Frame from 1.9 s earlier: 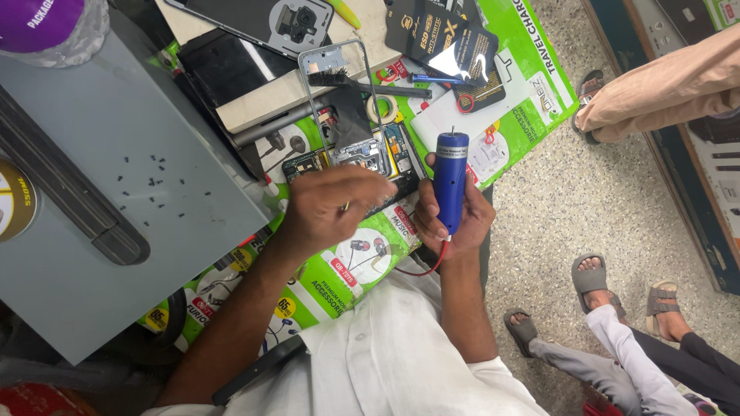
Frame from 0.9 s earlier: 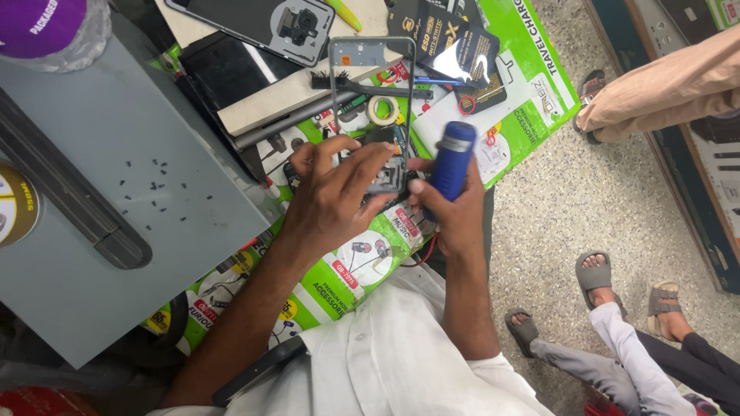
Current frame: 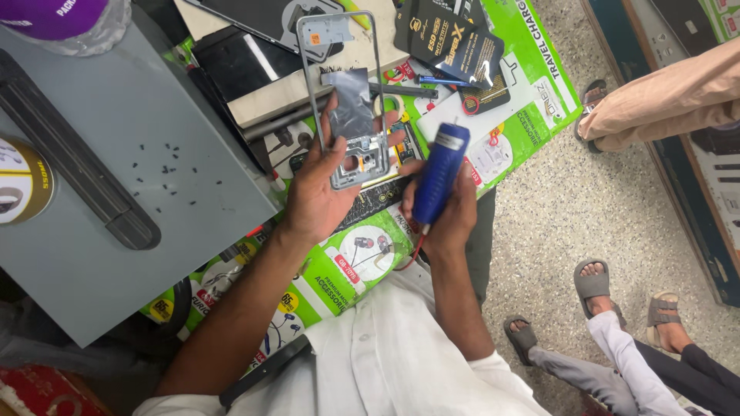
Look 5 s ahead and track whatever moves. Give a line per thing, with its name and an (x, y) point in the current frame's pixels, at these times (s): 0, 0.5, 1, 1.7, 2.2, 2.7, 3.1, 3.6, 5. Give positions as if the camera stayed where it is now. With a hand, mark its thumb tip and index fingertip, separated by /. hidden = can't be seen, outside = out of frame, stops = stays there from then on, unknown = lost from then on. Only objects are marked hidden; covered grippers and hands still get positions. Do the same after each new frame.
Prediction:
blue electric rotary tool: (439, 173) (382, 224) (383, 230) (382, 234) (385, 231) stops
grey phone mid-frame: (346, 102) (324, 104) (323, 107) (358, 134) (364, 140) (360, 136) (342, 125) (335, 118) (322, 114)
left hand: (339, 142)/(349, 91) (283, 125)/(349, 100) (281, 134)/(352, 100) (328, 185)/(380, 140) (332, 198)/(378, 150) (326, 190)/(373, 144) (311, 172)/(357, 126) (300, 162)/(352, 114) (279, 143)/(346, 112)
right hand: (472, 168)/(431, 147) (399, 216)/(371, 199) (387, 213)/(368, 216) (387, 216)/(367, 218) (391, 211)/(371, 222) (391, 208)/(372, 224) (395, 204)/(375, 222) stops

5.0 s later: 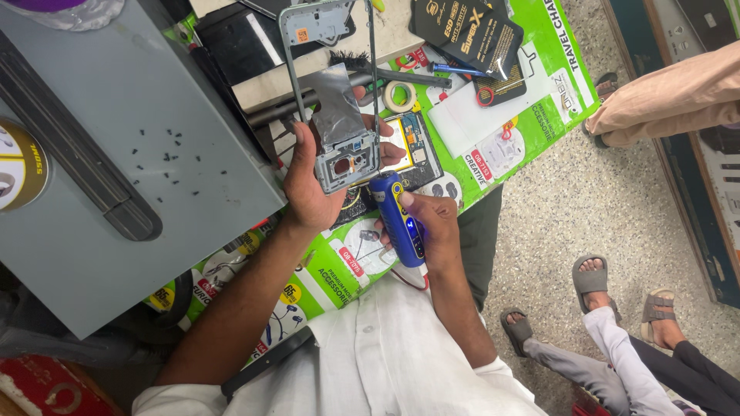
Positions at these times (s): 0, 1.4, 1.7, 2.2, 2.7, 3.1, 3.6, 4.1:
left hand: (289, 125)/(360, 95) (288, 121)/(357, 98) (288, 121)/(358, 97) (287, 126)/(357, 101) (292, 124)/(368, 118) (293, 125)/(364, 112) (294, 123)/(359, 104) (292, 122)/(360, 99)

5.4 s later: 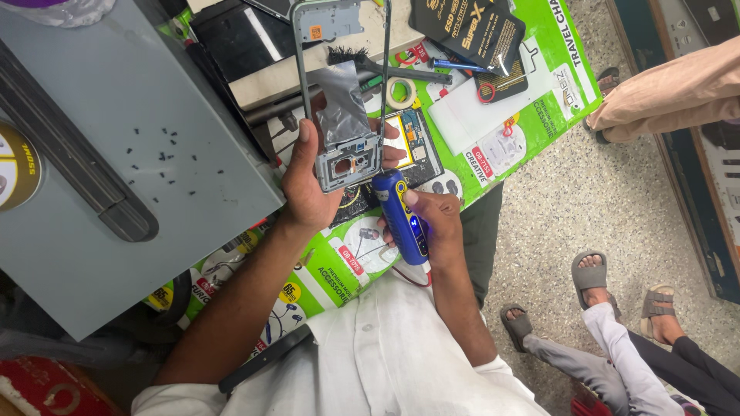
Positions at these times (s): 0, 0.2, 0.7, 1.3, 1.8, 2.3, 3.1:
blue electric rotary tool: (401, 217) (401, 217) (402, 217) (402, 218) (438, 215) (444, 199) (396, 213)
grey phone mid-frame: (343, 95) (343, 94) (344, 95) (343, 95) (346, 91) (410, 154) (401, 92)
left hand: (299, 124)/(363, 103) (300, 124)/(364, 103) (299, 125)/(369, 110) (298, 124)/(366, 108) (302, 116)/(370, 110) (361, 134)/(410, 163) (367, 130)/(368, 112)
right hand: (412, 195)/(389, 210) (412, 195)/(389, 211) (415, 194)/(389, 211) (414, 195)/(390, 211) (454, 218)/(424, 194) (418, 198)/(439, 174) (393, 213)/(378, 180)

